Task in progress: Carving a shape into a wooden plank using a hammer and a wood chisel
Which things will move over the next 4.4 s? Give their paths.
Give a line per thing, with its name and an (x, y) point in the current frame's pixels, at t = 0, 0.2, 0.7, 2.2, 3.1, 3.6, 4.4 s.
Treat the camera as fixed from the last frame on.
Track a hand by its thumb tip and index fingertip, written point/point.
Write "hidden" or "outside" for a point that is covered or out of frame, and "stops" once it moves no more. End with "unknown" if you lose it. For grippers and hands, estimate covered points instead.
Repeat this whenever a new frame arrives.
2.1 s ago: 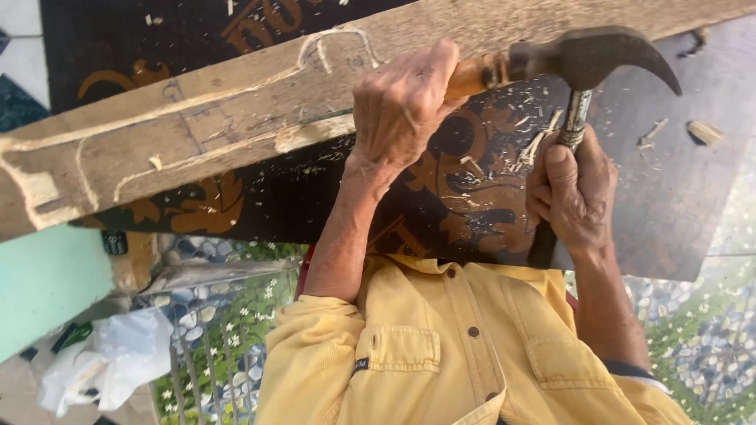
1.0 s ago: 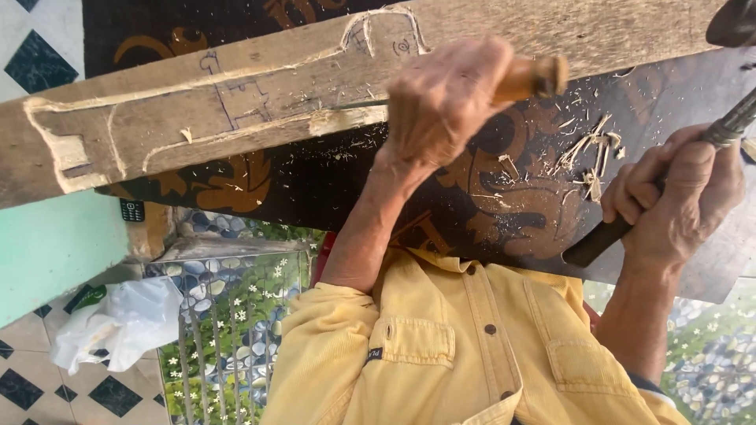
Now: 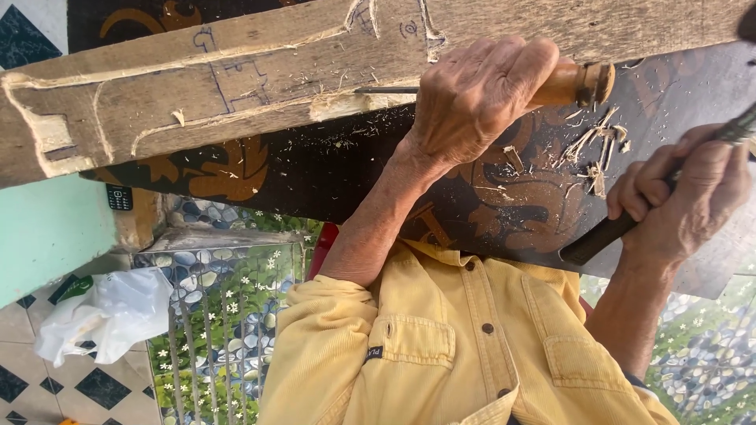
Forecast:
claw hammer with black grip: (735, 131) (744, 126) (648, 126) (704, 134) (721, 175) (649, 117) (631, 123)
wood chisel with orange handle: (487, 87) (485, 80) (464, 75) (459, 96) (475, 86) (466, 73) (450, 73)
left hand: (551, 51)/(538, 61) (551, 50)/(535, 61) (526, 44)/(498, 51) (529, 74)/(510, 75) (553, 55)/(522, 57) (541, 37)/(517, 37) (523, 48)/(492, 39)
right hand: (717, 146)/(677, 159) (697, 148)/(641, 166) (625, 157)/(602, 169) (667, 162)/(635, 171) (749, 156)/(715, 163) (595, 163)/(581, 178) (611, 152)/(592, 166)

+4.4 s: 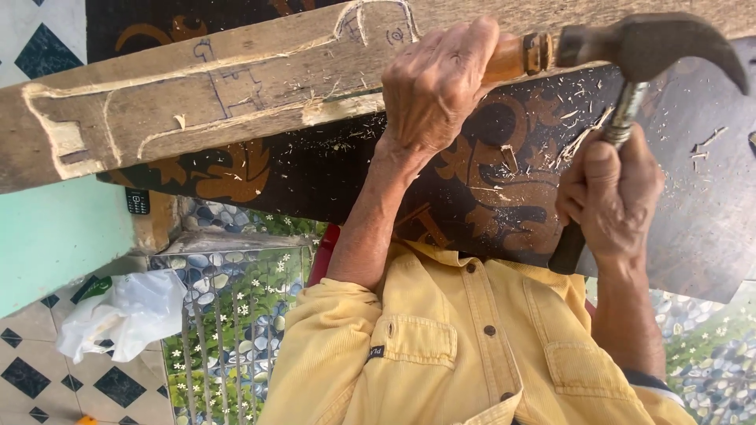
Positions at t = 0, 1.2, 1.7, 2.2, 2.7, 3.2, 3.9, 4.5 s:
claw hammer with black grip: (622, 118) (680, 134) (598, 124) (590, 167) (606, 165) stops
wood chisel with orange handle: (443, 73) (441, 80) (420, 74) (453, 111) (484, 160) (584, 201) (728, 284) (545, 178)
long carved wooden plank: (392, 50) (392, 50) (392, 50) (392, 50) (392, 50) (392, 50) (425, 23) (503, 80)
left hand: (514, 47)/(483, 39) (513, 49)/(489, 38) (489, 48)/(458, 33) (530, 97)/(500, 99) (546, 152)/(527, 156) (268, 115)/(229, 101) (49, 147)/(2, 136) (156, 160)/(97, 151)
right hand: (603, 147)/(587, 162) (610, 173)/(574, 183) (576, 153)/(562, 169) (581, 182)/(590, 168) (534, 215)/(567, 139) (603, 236)/(605, 214) (705, 310)/(696, 294) (565, 200)/(572, 181)

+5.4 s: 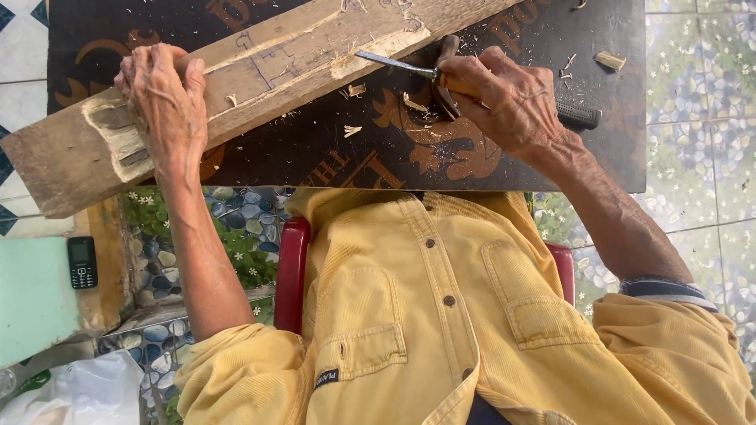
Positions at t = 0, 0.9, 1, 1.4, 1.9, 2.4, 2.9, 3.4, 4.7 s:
wood chisel with orange handle: (435, 74) (429, 61) (428, 71) (421, 96) (429, 120) (441, 132) (458, 128) (457, 128) (452, 126)
long carved wooden plank: (390, 9) (352, 45) (350, 45) (376, 24) (380, 16) (393, 21) stops
left hand: (194, 63)/(182, 61) (198, 60)/(187, 64) (195, 61)/(188, 66) (195, 57)/(187, 59) (212, 53)/(206, 39) (354, 51)/(345, 51) (347, 48)/(337, 56) (346, 40)/(332, 55) (338, 58)/(328, 54)
right hand: (454, 85)/(448, 60) (438, 59)/(443, 61) (434, 66)/(436, 63) (435, 110)/(430, 97) (442, 132)/(443, 114) (446, 148)/(453, 124) (459, 146)/(473, 125) stops

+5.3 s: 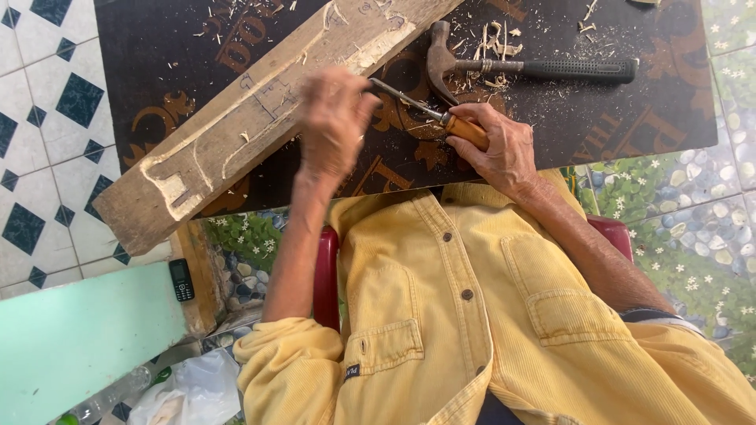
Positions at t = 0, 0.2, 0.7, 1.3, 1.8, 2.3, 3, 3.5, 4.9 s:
claw hammer with black grip: (514, 67) (514, 67) (507, 70) (499, 70) (501, 69) (507, 69) (501, 86) (535, 82) outside
wood chisel with orange handle: (444, 119) (437, 121) (434, 32) (435, 12) (432, 15) (427, 10) outside outside (420, 8)
left hand: (377, 93)/(364, 84) (442, 116)/(460, 90) (479, 24)/outside (486, 2)/outside outside outside outside outside outside
right hand: (448, 136)/(456, 112) (472, 135)/(472, 110) (495, 72)/(504, 47) (487, 63)/(498, 45) (486, 59)/(497, 44) (489, 60)/(497, 44) (488, 82)/(496, 67) (517, 81)/(526, 79) outside

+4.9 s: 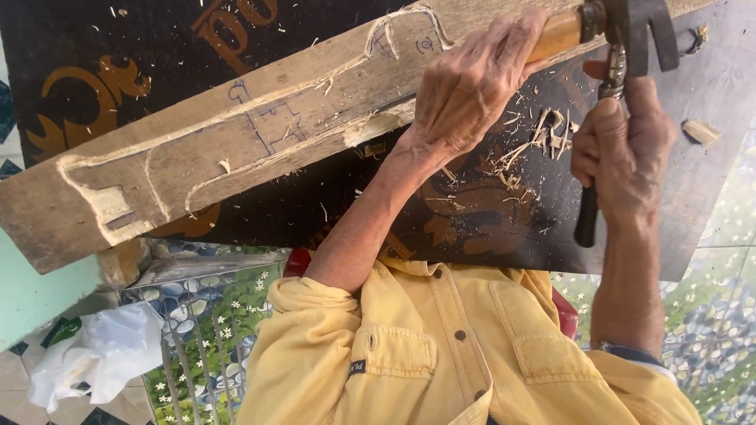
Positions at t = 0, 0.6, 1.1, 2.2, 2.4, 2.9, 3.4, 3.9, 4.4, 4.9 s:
claw hammer with black grip: (613, 80) (605, 73) (588, 72) (672, 62) (627, 80) (641, 91) (652, 77) (683, 80) (621, 79) (660, 81)
wood chisel with orange handle: (490, 59) (483, 54) (471, 58) (513, 72) (512, 74) (505, 64) (501, 66) (494, 66) (489, 63) (483, 63)
left hand: (538, 58)/(533, 11) (534, 49)/(523, 1) (531, 47)/outside (560, 60)/(557, 26) (548, 61)/(554, 41) (547, 58)/(548, 30) (538, 57)/(540, 26) (535, 50)/(535, 21) (528, 51)/(527, 19) (516, 43)/(524, 17)
right hand: (609, 102)/(591, 79) (602, 90)/(582, 68) (582, 91)/(563, 72) (669, 74)/(651, 47) (623, 100)/(615, 68) (631, 106)/(620, 71) (637, 84)/(626, 56) (675, 102)/(658, 66) (611, 94)/(596, 71) (644, 97)/(631, 78)

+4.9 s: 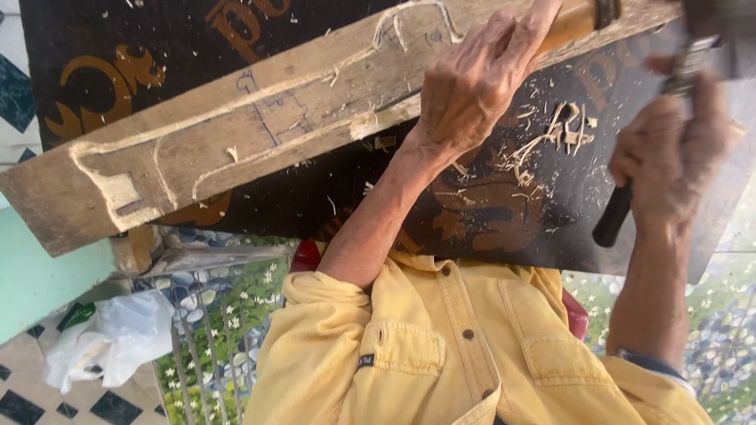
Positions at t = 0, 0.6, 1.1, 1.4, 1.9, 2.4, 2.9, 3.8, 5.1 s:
claw hammer with black grip: (682, 73) (629, 91) (707, 77) (666, 82) (629, 96) (627, 94) (681, 76) (591, 119) (590, 113)
wood chisel with orange handle: (496, 54) (494, 59) (491, 64) (485, 65) (485, 63) (476, 64) (474, 65) (497, 97) (502, 93)
left hand: (531, 34)/(540, 6) (521, 41)/(536, 12) (523, 46)/(534, 18) (528, 49)/(536, 18) (513, 43)/(529, 20) (517, 48)/(527, 16) (508, 43)/(520, 16) (541, 67)/(571, 59) (578, 101)/(572, 55)
right hand: (664, 90)/(651, 70) (618, 99)/(605, 76) (694, 97)/(677, 67) (651, 105)/(634, 83) (600, 121)/(618, 78) (613, 113)/(597, 95) (663, 98)/(647, 68) (584, 114)/(577, 93) (588, 112)/(582, 74)

